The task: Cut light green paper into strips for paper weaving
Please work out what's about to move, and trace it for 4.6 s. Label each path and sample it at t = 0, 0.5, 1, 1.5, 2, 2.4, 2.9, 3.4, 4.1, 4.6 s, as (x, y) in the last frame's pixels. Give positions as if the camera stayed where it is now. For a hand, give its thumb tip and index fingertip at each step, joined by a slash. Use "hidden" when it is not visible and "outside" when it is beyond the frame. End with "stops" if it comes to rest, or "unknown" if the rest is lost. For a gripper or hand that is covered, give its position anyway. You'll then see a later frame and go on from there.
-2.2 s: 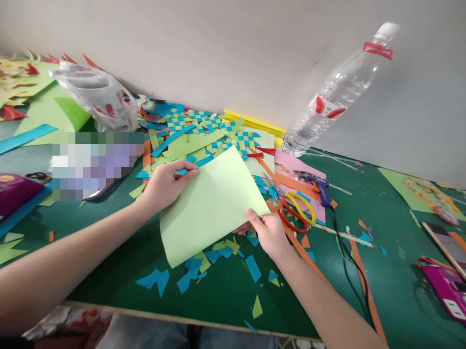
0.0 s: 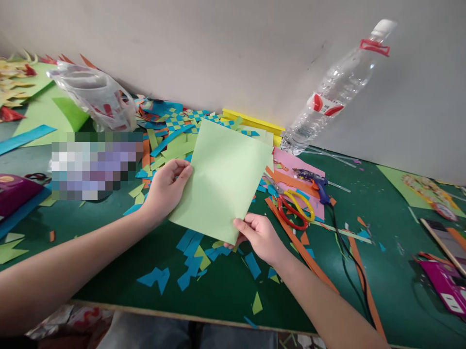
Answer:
light green paper sheet: (221, 180) (216, 173) (203, 169) (204, 213) (204, 208) (200, 198) (192, 190) (193, 191) (195, 195) (198, 196)
red and yellow handled scissors: (289, 205) (289, 205) (289, 205) (289, 205) (286, 198) (288, 196) (279, 215) (278, 221) (274, 216) (270, 219)
left hand: (192, 169)/(192, 171) (187, 164)/(186, 167) (179, 155)/(178, 156) (194, 187)/(199, 177) (206, 187)/(216, 178) (225, 229)/(240, 210) (217, 213)/(228, 194) (217, 215)/(230, 195) (214, 213)/(233, 207) (216, 216)/(236, 210)
right hand: (233, 220)/(226, 227) (233, 220)/(230, 235) (247, 208)/(242, 204) (292, 198)/(289, 193) (285, 204)/(291, 199) (288, 202)/(294, 191) (280, 225)/(277, 204) (280, 229)/(277, 209) (282, 223)/(275, 205) (276, 228)/(270, 210)

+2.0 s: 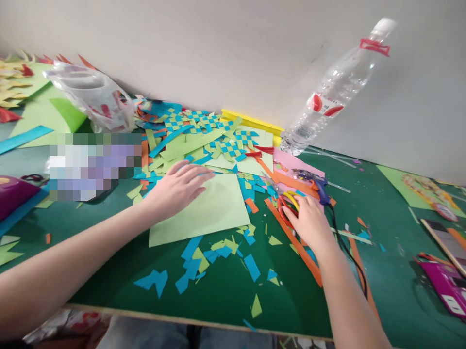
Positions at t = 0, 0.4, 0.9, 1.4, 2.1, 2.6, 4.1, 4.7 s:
light green paper sheet: (202, 209) (198, 200) (190, 191) (192, 192) (193, 196) (196, 197) (197, 195) (211, 195)
red and yellow handled scissors: (285, 199) (287, 197) (279, 217) (278, 222) (274, 218) (269, 221) (263, 227) (261, 225)
left hand: (205, 188)/(215, 178) (224, 231)/(239, 211) (216, 215)/(227, 195) (216, 216)/(229, 196) (213, 214)/(232, 208) (215, 217)/(235, 211) (216, 214)/(236, 209) (225, 207)/(246, 205)
right hand: (285, 205)/(291, 200) (288, 203)/(293, 192) (280, 227)/(277, 205) (279, 230)/(276, 210) (282, 225)/(275, 206) (276, 230)/(270, 211) (270, 238)/(264, 217) (269, 236)/(264, 214)

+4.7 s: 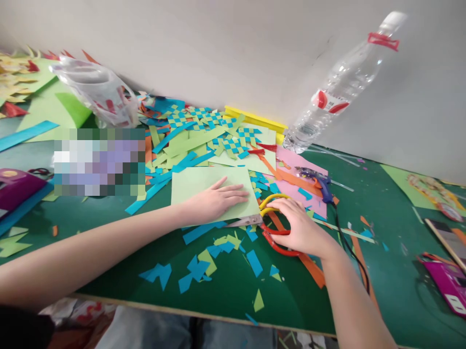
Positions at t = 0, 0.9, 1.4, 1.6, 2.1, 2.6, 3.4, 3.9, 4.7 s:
light green paper sheet: (214, 191) (215, 191) (217, 196) (218, 195) (221, 192) (226, 195) stops
red and yellow handled scissors: (265, 221) (258, 226) (261, 227) (262, 226) (256, 223) (254, 224) (243, 229) (240, 230) (229, 239)
left hand: (228, 203)/(250, 201) (230, 204)/(251, 200) (235, 193)/(249, 185) (228, 200)/(241, 192) (230, 204)/(242, 192) (229, 201)/(247, 199) stops
right hand: (272, 232)/(267, 211) (264, 237)/(258, 214) (268, 236)/(262, 214) (270, 236)/(263, 214) (266, 236)/(261, 214) (265, 237)/(258, 213) (254, 239)/(249, 219) (250, 240)/(246, 221) (243, 248)/(238, 227)

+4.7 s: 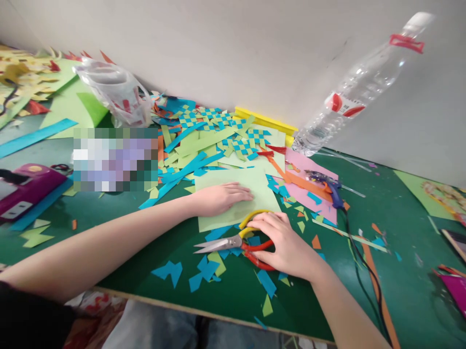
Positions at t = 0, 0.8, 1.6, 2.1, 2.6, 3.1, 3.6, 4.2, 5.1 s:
light green paper sheet: (236, 198) (237, 194) (234, 186) (254, 148) (243, 185) (252, 184) (274, 186) (269, 195) (254, 201)
red and yellow handled scissors: (245, 242) (293, 199) (294, 199) (299, 204) (302, 207) stops
left hand: (236, 202)/(254, 202) (237, 223)/(245, 207) (232, 208)/(228, 212) (214, 169)/(210, 171) (223, 179)/(223, 174) (229, 180)/(229, 173) (231, 183)/(233, 176) (229, 179)/(233, 171) (241, 188)/(249, 199)
right hand: (253, 251)/(248, 229) (290, 206)/(300, 197) (292, 207)/(303, 192) (294, 203)/(304, 187) (289, 208)/(286, 201) (284, 211)/(280, 209) (290, 205)/(289, 213) (291, 204)/(290, 209) (275, 227)/(268, 199)

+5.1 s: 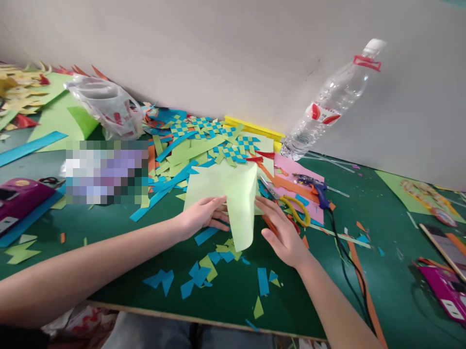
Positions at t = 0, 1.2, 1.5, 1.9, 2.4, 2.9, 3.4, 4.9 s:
light green paper sheet: (242, 206) (255, 172) (261, 174) (261, 174) (259, 174) (265, 173) (260, 177) (261, 179)
left hand: (229, 194)/(238, 204) (214, 186)/(221, 175) (219, 185)/(228, 192) (222, 188)/(232, 204) (221, 189)/(234, 205) (233, 209)/(231, 209) (233, 214)/(229, 224) (230, 210)/(225, 228)
right hand: (261, 229)/(255, 203) (230, 204)/(235, 196) (236, 201)/(241, 193) (236, 202)/(241, 194) (236, 202)/(241, 194) (237, 203)/(244, 194) (235, 207)/(241, 199) (237, 204)/(241, 218)

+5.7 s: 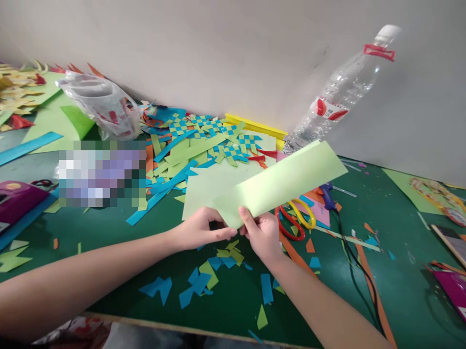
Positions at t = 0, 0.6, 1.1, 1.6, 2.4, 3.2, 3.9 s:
light green paper sheet: (278, 181) (284, 188) (286, 189) (281, 192) (276, 196) (265, 191) (258, 190)
right hand: (238, 209)/(243, 235) (237, 211)/(243, 237) (237, 212)/(241, 234) (233, 216)/(237, 234) (231, 218)/(238, 236) (238, 208)/(244, 236) (243, 203)/(250, 230)

